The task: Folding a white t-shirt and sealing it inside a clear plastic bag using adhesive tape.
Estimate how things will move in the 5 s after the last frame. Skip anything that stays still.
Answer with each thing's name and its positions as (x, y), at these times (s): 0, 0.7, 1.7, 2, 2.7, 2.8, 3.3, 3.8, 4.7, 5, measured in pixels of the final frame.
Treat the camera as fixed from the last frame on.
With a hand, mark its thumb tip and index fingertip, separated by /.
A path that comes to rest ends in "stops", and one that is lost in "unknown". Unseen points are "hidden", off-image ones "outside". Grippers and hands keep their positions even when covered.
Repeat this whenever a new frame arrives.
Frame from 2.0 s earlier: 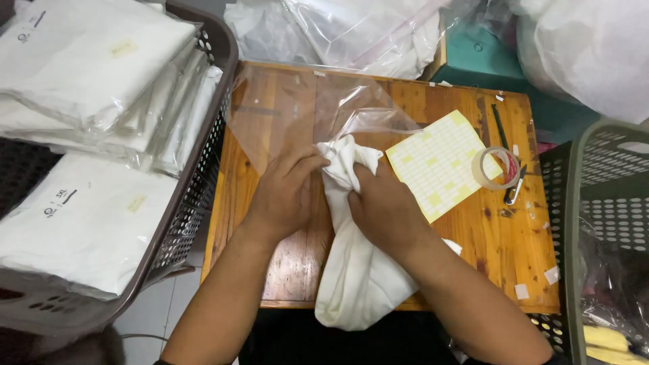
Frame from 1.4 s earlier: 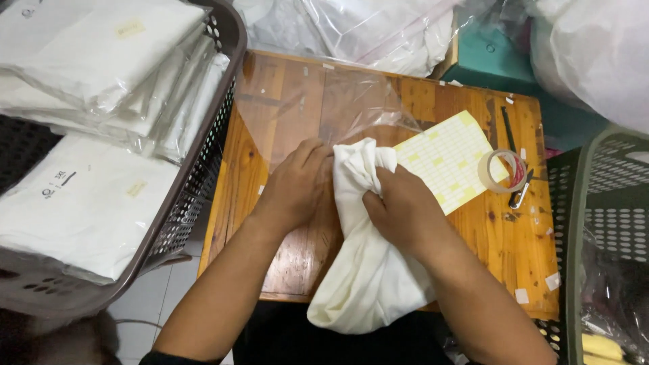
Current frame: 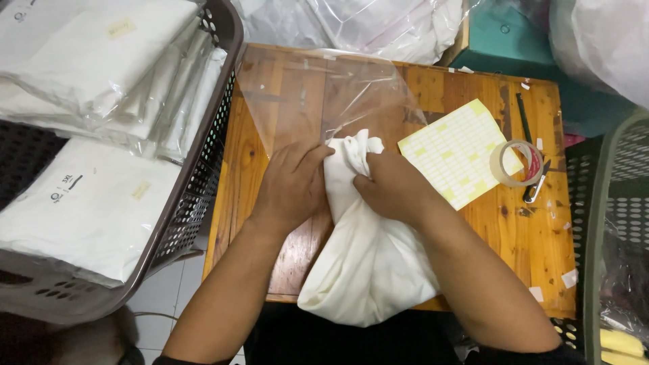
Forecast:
white t-shirt: (363, 235) (362, 225) (356, 221) (360, 219) (359, 221) (361, 222) (356, 222) (359, 222) (353, 225) (353, 224)
clear plastic bag: (324, 104) (328, 97) (316, 100) (323, 106) (364, 110) (366, 104) (363, 113) (356, 113) (345, 118) (344, 126)
left hand: (317, 163)/(333, 148) (322, 174)/(340, 141) (320, 173)/(333, 149) (311, 166)/(317, 171) (332, 175)/(340, 179) (353, 184)/(354, 186) (300, 173)/(306, 183) (299, 164)/(304, 170) (297, 146)/(289, 139) (320, 176)/(267, 131)
right hand: (356, 176)/(371, 181) (368, 168)/(365, 171) (316, 165)/(342, 133) (369, 147)/(379, 149) (394, 187)/(391, 159) (396, 191)/(390, 161) (403, 172)/(395, 156) (413, 188)/(404, 162) (295, 188)/(298, 153) (303, 203)/(301, 159)

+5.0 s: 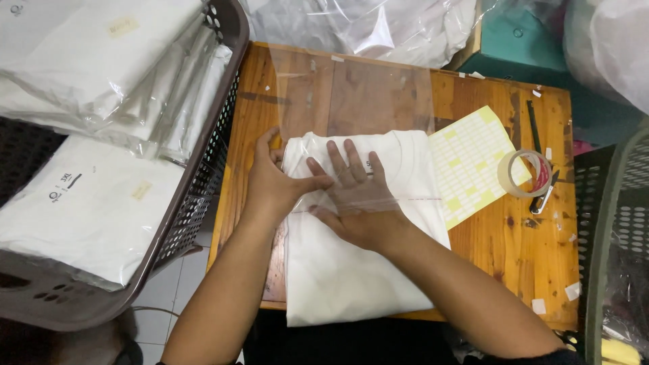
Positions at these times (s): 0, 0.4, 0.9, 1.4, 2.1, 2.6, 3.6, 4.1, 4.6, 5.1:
white t-shirt: (362, 229) (362, 229) (362, 227) (366, 225) (369, 224) (383, 233) (384, 237) (379, 227) (382, 214) (379, 239)
clear plastic bag: (355, 130) (353, 127) (357, 134) (351, 136) (357, 139) (392, 151) (387, 183) (383, 181) (384, 169) (383, 194)
left hand: (329, 181)/(276, 133) (346, 181)/(311, 142) (309, 147)/(306, 142) (318, 156)/(289, 150) (321, 169)/(311, 149) (343, 178)/(334, 157) (325, 246)/(330, 216) (317, 234)/(316, 213) (323, 235)/(311, 200) (313, 289)/(319, 256)
right hand: (311, 207)/(310, 162) (306, 191)/(293, 147) (344, 253)/(350, 198) (427, 152)/(443, 143) (432, 174)/(437, 181) (443, 204)/(441, 198) (443, 265)/(439, 243) (441, 256)/(443, 241) (450, 241)/(449, 209) (447, 305)/(437, 267)

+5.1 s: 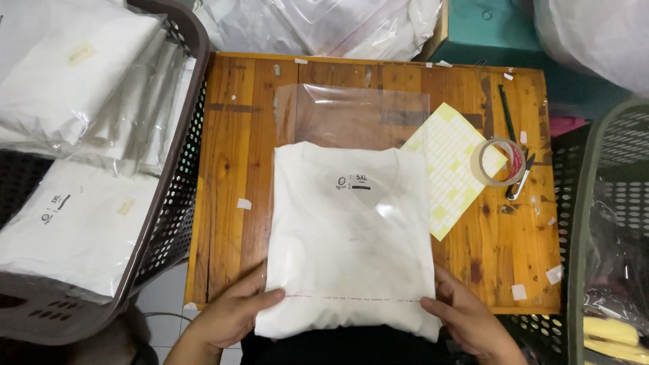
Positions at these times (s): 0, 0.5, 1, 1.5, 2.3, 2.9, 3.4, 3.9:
white t-shirt: (351, 237) (350, 178) (350, 182) (347, 175) (346, 173) (344, 171) (346, 160) (343, 151)
clear plastic bag: (352, 193) (348, 148) (347, 152) (346, 151) stops
left hand: (282, 291)/(293, 258) (292, 253)/(281, 224) (276, 223)/(279, 219) (268, 262)/(266, 269) (366, 267)/(348, 261) (367, 271)/(350, 240) (369, 275)/(351, 232) (367, 272)/(349, 227)
right hand: (420, 297)/(414, 259) (413, 256)/(455, 224) (350, 259)/(329, 224) (344, 256)/(340, 217) (367, 254)/(338, 205) (363, 253)/(332, 214) (360, 239)/(344, 196) (360, 222)/(339, 191)

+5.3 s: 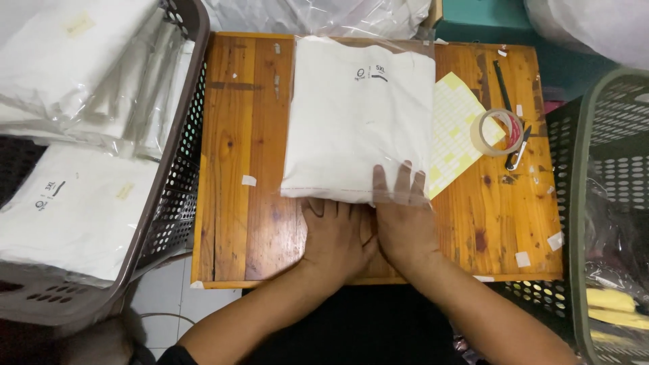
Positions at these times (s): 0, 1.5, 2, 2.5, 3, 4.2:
white t-shirt: (360, 120) (346, 104) (345, 98) (344, 94) (346, 90) (344, 104)
clear plastic bag: (361, 120) (346, 112) (346, 107) (345, 104) (346, 102) (345, 117)
left hand: (384, 239)/(362, 199) (378, 246)/(350, 193) (380, 243)/(360, 192) (381, 240)/(359, 185) (378, 242)/(358, 189) (320, 218)/(335, 215)
right hand: (386, 201)/(379, 169) (338, 194)/(332, 157) (357, 185)/(344, 159) (351, 171)/(340, 142) (346, 178)/(346, 132) (381, 292)/(359, 254)

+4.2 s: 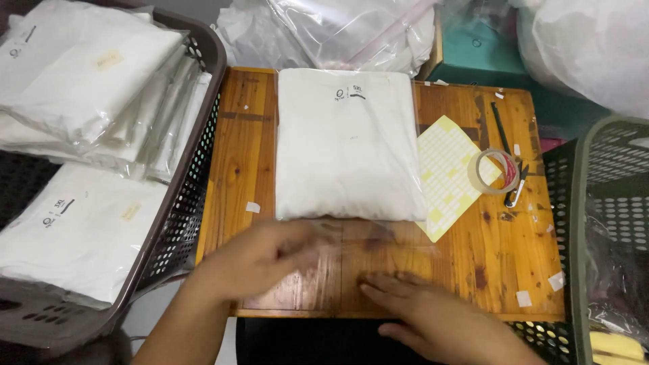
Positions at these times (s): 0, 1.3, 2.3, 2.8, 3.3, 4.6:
white t-shirt: (348, 145) (348, 167) (343, 172) stops
clear plastic bag: (348, 157) (348, 179) stops
left hand: (321, 253)/(335, 250) (295, 147)/(272, 127) (349, 179)/(334, 135) (356, 139)/(336, 108) (356, 140)/(333, 108) (351, 199)/(339, 154)
right hand: (378, 329)/(358, 288) (398, 137)/(404, 112) (350, 157)/(373, 124) (355, 127)/(365, 102) (354, 127)/(367, 104) (357, 238)/(358, 178)

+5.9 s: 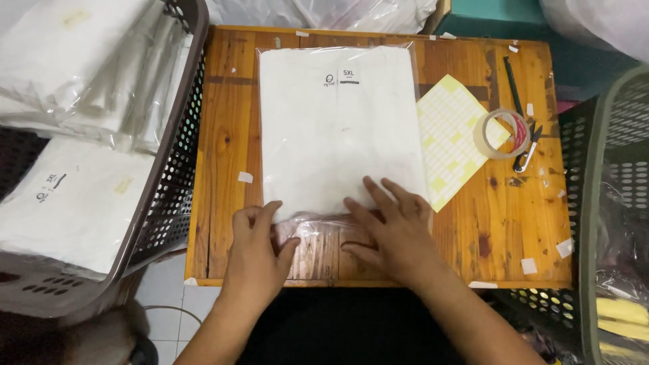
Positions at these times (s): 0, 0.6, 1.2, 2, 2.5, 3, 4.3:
white t-shirt: (342, 132) (342, 137) (376, 123) (320, 194) (319, 193) (323, 196) (329, 196)
clear plastic bag: (342, 140) (342, 141) (387, 122) (331, 193) (331, 191) (336, 194) (342, 191)
left hand: (295, 242)/(277, 203) (305, 229)/(301, 217) (293, 140)/(247, 100) (246, 204)/(218, 183) (406, 230)/(413, 199) (410, 194)/(404, 187) (419, 97)/(421, 95)
right hand: (347, 251)/(346, 203) (343, 217)/(342, 167) (448, 162)/(461, 119) (421, 184)/(440, 163) (436, 180)/(439, 185) (436, 183)/(438, 189) (428, 98)/(428, 93)

